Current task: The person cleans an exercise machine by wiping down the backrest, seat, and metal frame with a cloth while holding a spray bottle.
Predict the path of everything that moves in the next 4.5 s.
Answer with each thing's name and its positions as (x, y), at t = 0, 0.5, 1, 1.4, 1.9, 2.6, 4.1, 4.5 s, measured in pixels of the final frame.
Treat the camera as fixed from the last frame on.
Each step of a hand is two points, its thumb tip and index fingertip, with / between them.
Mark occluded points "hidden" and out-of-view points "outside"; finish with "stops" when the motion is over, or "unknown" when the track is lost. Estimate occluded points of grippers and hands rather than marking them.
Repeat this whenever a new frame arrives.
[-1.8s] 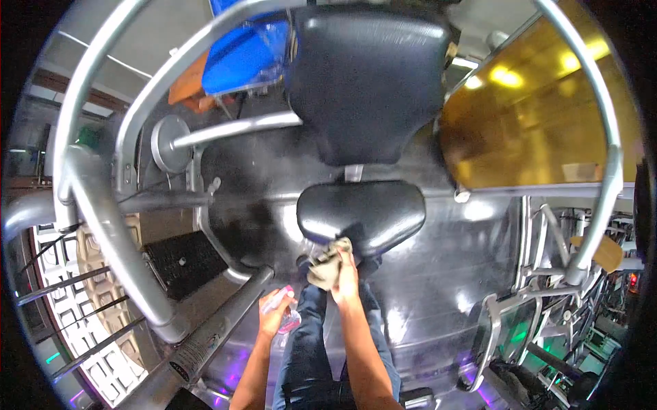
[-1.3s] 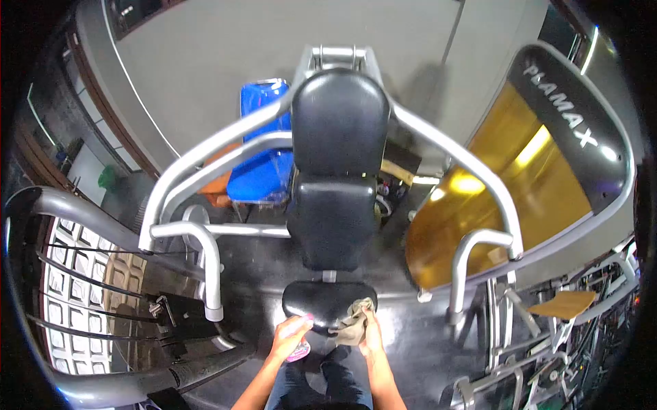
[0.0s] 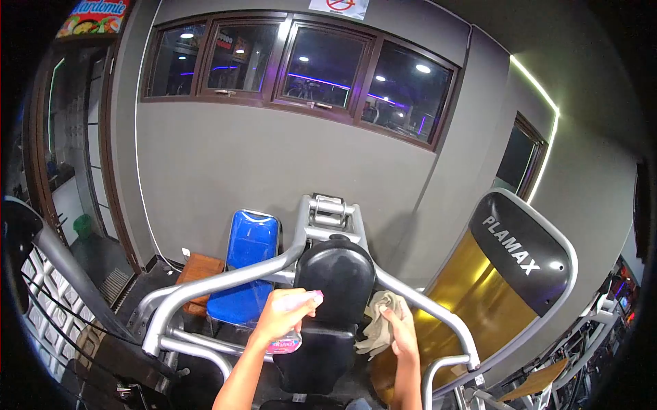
clear spray bottle with pink nozzle: (287, 328) (306, 228) (335, 197) (339, 201) (340, 208) (335, 211) (335, 210) (338, 203)
beige cleaning cloth: (379, 323) (400, 238) (383, 220) (375, 215) (360, 210) (360, 218) (363, 228) (357, 204)
left hand: (320, 299)/(318, 303) (333, 199)/(330, 214) (358, 183)/(347, 197) (360, 195)/(347, 204) (360, 202)/(352, 208) (352, 203)/(346, 210) stops
right hand: (383, 305)/(385, 295) (395, 226)/(396, 222) (379, 211)/(379, 210) (370, 206)/(367, 205) (353, 200)/(348, 203) (356, 206)/(350, 209) (360, 225)/(361, 221) (357, 207)/(355, 201)

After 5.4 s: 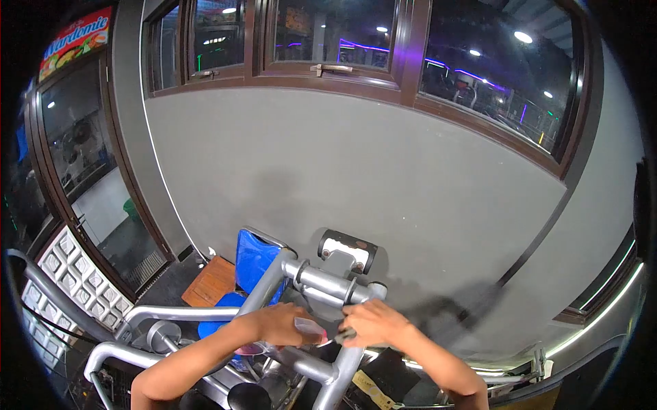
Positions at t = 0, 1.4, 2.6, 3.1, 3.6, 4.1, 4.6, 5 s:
clear spray bottle with pink nozzle: (293, 332) (308, 362) (297, 358) (282, 366) (287, 362) (281, 356) (279, 357) (287, 364)
beige cleaning cloth: (346, 334) (379, 331) (361, 381) (365, 350) (334, 344) (332, 388) outside (339, 392)
left hand: (325, 342)/(315, 335) (338, 368)/(329, 354) (325, 363)/(322, 356) (324, 367)/(320, 365) (311, 376)/(317, 362) (313, 370)/(316, 359) (311, 369)/(312, 361) (314, 384)/(315, 371)
right hand: (349, 337)/(346, 325) (376, 329)/(384, 317) (359, 371)/(365, 363) (362, 358)/(365, 342) (338, 348)/(339, 333) (336, 395)/(333, 381) outside/(310, 407) (338, 404)/(330, 388)

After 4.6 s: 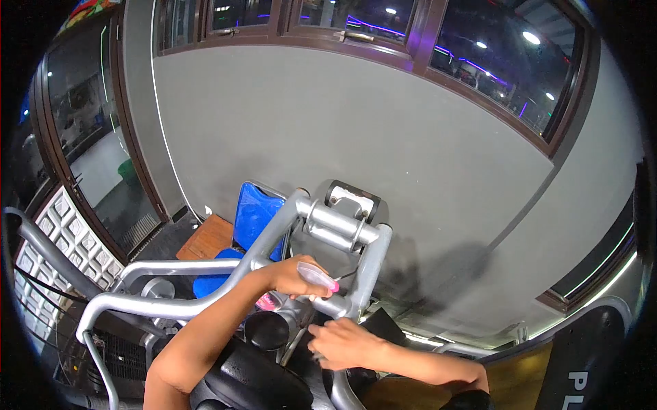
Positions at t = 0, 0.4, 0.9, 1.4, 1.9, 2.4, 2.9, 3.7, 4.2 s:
clear spray bottle with pink nozzle: (298, 284) (305, 292) (306, 298) (323, 307) (322, 307) (327, 315) (327, 311) (292, 337) (212, 403)
beige cleaning cloth: (320, 348) (352, 324) (367, 315) (356, 350) (358, 363) (362, 349) (339, 355) (313, 356) (336, 409)
left hand: (330, 294)/(329, 289) (332, 310)/(331, 301) (327, 321)/(321, 304) (335, 329)/(333, 315) (335, 325)/(332, 309) (339, 338)/(329, 332) (337, 335)/(339, 324) (319, 368)/(309, 353) outside/(279, 405)
right hand: (325, 356)/(323, 343) (351, 338)/(344, 319) (359, 328)/(361, 311) (349, 354)/(354, 339) (356, 346)/(358, 340) (359, 342)/(365, 330) (339, 368)/(334, 349) (318, 351)/(320, 344) outside/(333, 401)

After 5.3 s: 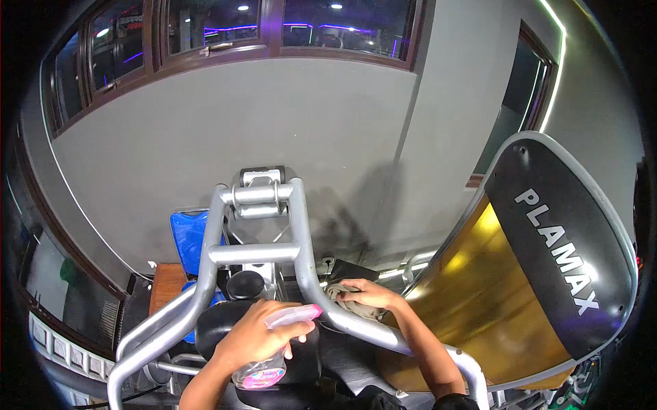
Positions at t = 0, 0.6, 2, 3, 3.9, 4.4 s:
clear spray bottle with pink nozzle: (267, 354) (295, 368) (334, 381) (351, 361) stops
beige cleaning cloth: (354, 303) (348, 310) (360, 333) (431, 332) (413, 337) (428, 364)
left hand: (311, 328)/(309, 330) (330, 353)/(316, 353) (355, 363)/(350, 363) (369, 344)/(371, 342) (369, 341)/(370, 338) (365, 343)/(367, 347)
right hand: (339, 296)/(335, 289) (349, 320)/(342, 303) (371, 341)/(364, 327) (414, 330)/(413, 327) (411, 346)/(414, 330) (426, 369)/(423, 354)

